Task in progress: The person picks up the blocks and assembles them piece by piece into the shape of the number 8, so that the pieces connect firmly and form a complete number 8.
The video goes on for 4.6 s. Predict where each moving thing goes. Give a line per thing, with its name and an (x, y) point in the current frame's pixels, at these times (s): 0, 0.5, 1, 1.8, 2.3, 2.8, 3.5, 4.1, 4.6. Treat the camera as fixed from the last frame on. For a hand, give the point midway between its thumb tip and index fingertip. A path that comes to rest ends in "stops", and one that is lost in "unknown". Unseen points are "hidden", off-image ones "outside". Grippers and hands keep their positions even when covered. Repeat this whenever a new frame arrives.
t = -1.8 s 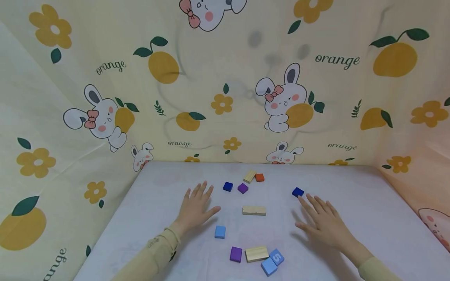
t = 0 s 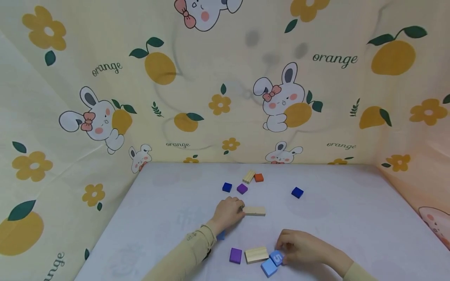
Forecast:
light blue block with number 5: (276, 257) (279, 247) (275, 227) (269, 219) stops
right hand: (283, 255) (286, 246) (282, 228) (277, 221) (277, 220) (274, 232) (272, 262) (272, 263) (276, 261)

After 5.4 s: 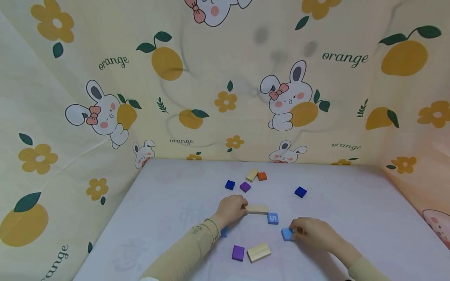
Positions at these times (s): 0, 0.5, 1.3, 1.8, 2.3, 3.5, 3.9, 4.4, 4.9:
plain light blue block: (288, 234) (287, 216) (271, 202) (270, 203) hidden (271, 202) stops
left hand: (251, 208) (252, 209) (252, 208) (251, 208) (251, 208) (252, 205) (240, 188) (232, 183) (232, 184)
right hand: (294, 233) (294, 217) (278, 202) (277, 203) unknown

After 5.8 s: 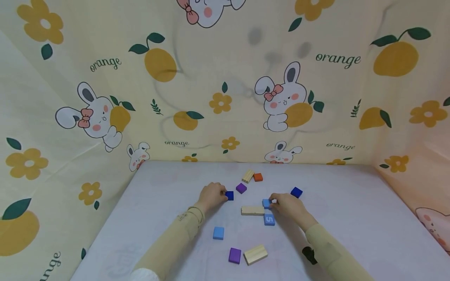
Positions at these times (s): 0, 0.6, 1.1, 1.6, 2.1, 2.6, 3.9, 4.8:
dark blue block: (229, 196) (234, 200) (236, 202) stops
purple block: (241, 188) (241, 188) (241, 188) (241, 188) (241, 188) (241, 188) (242, 188) (231, 190)
left hand: (231, 195) (236, 200) (238, 202) (239, 202) (239, 202) (239, 202) (245, 186) (233, 189)

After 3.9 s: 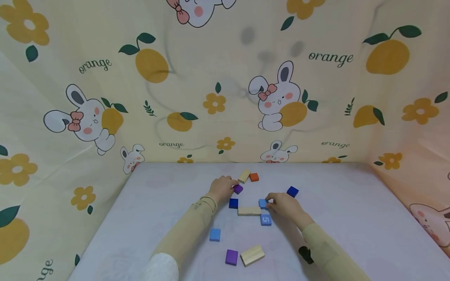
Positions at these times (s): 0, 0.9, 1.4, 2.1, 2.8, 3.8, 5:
purple block: (238, 188) (227, 191) (220, 198) (221, 211) (231, 220) stops
left hand: (241, 187) (229, 190) (222, 198) (223, 211) (234, 220) stops

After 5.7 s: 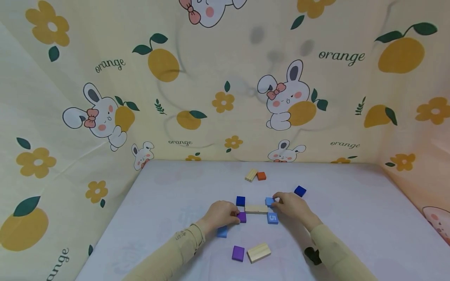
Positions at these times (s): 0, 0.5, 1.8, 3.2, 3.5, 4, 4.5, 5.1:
dark blue block: (300, 190) (300, 190) (300, 193) (293, 223) (289, 228) (279, 232) (274, 231) (271, 230)
right hand: (276, 202) (282, 197) (308, 196) (301, 224) (297, 229) (288, 234) (281, 233) (278, 232)

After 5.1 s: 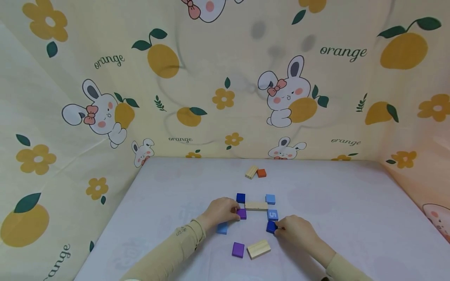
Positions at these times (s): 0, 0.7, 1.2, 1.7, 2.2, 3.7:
plain light blue block: (222, 229) (222, 229) (222, 229) (222, 229) (222, 229) (236, 227)
left hand: (244, 214) (244, 214) (244, 213) (240, 213) (230, 226) (237, 228)

